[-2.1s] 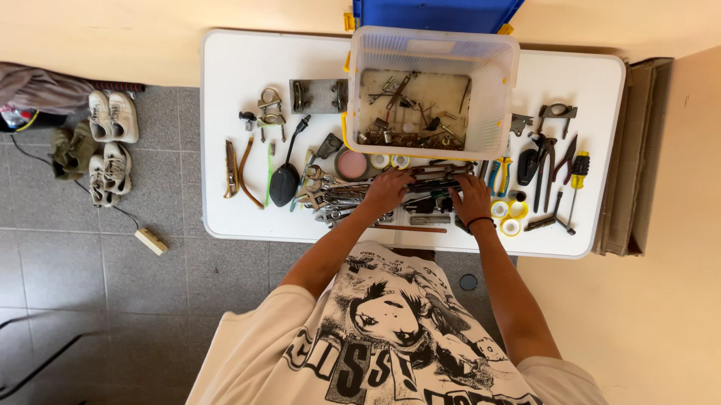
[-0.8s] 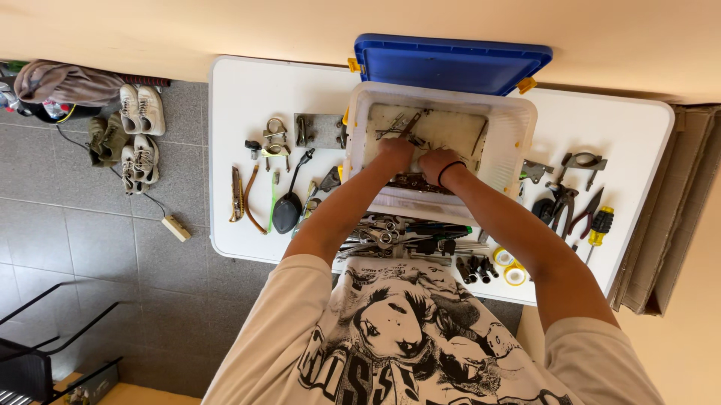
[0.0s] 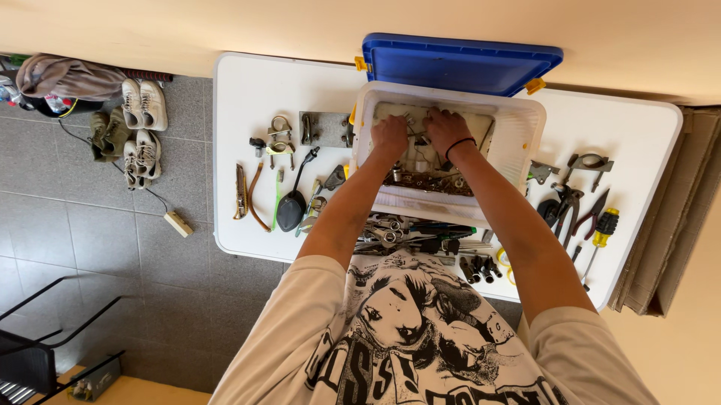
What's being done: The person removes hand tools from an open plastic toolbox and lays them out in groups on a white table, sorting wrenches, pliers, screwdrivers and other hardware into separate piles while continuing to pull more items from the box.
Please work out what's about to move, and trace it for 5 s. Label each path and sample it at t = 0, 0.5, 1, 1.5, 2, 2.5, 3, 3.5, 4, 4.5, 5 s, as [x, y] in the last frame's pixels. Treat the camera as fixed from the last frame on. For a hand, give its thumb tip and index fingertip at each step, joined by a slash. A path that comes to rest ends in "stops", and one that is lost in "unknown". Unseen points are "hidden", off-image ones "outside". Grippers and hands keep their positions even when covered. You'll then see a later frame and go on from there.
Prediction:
rusty flat metal tool: [424, 131] [432, 141] [429, 245] [436, 251] [437, 236] hidden hidden hidden hidden hidden hidden
small silver wrench: hidden hidden [399, 142] [399, 142] [399, 142] [399, 142] hidden hidden hidden hidden [416, 143]
left hand: [398, 134]/[399, 128] [417, 146]/[420, 135] [405, 255]/[409, 242] [421, 262]/[423, 250] [423, 252]/[431, 233] [424, 222]/[426, 214] [395, 138]/[396, 137] [394, 133]/[394, 126] [396, 143]/[395, 138] stops
right hand: [435, 132]/[430, 125] [448, 153]/[447, 144] [447, 263]/[448, 247] [452, 265]/[453, 257] [451, 245]/[455, 236] [439, 227]/[440, 212] [427, 145]/[417, 134] [424, 135]/[416, 132] [423, 146]/[418, 137] [422, 154]/[413, 137] [427, 148]/[428, 141]

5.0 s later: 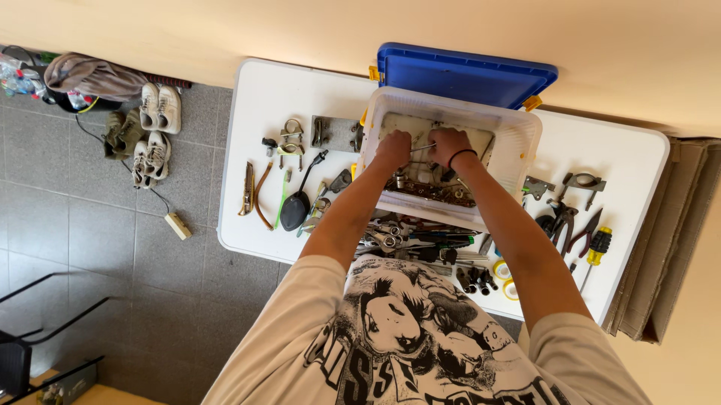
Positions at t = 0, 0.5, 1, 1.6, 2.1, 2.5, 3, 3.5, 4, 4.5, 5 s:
small silver wrench: [421, 147] [437, 185] [377, 266] [342, 244] [344, 241] [345, 247] hidden hidden hidden hidden hidden
left hand: [404, 151]/[403, 144] [418, 190]/[421, 178] [364, 270]/[366, 256] [327, 258]/[328, 250] [328, 256]/[331, 246] [330, 252]/[331, 247] [333, 243]/[328, 242] [327, 242]/[323, 240] [321, 240]/[318, 238] [323, 244]/[317, 243] [348, 233]/[343, 229]
right hand: [432, 152]/[434, 146] [451, 196]/[455, 179] [396, 277]/[397, 264] [358, 259]/[357, 249] [361, 261]/[360, 245] [360, 265]/[359, 250] [345, 271]/[344, 263] [352, 262]/[349, 256] [346, 259]/[346, 256] [348, 256]/[346, 253] [359, 245]/[360, 239]

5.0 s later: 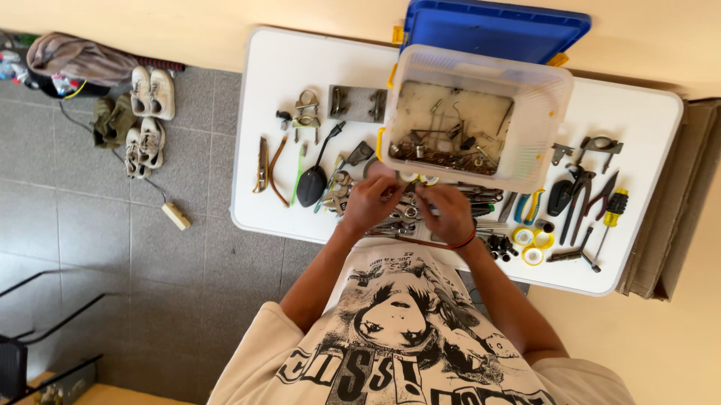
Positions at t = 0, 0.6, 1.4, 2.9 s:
bunch of metal sockets: [419, 151] hidden hidden [516, 281]
left hand: [401, 189]/[396, 185] [435, 137]/[433, 127] [428, 120]/[428, 118] [492, 274]/[511, 259]
right hand: [416, 199]/[418, 192] [450, 143]/[446, 137] [426, 149]/[434, 136] [507, 279]/[518, 266]

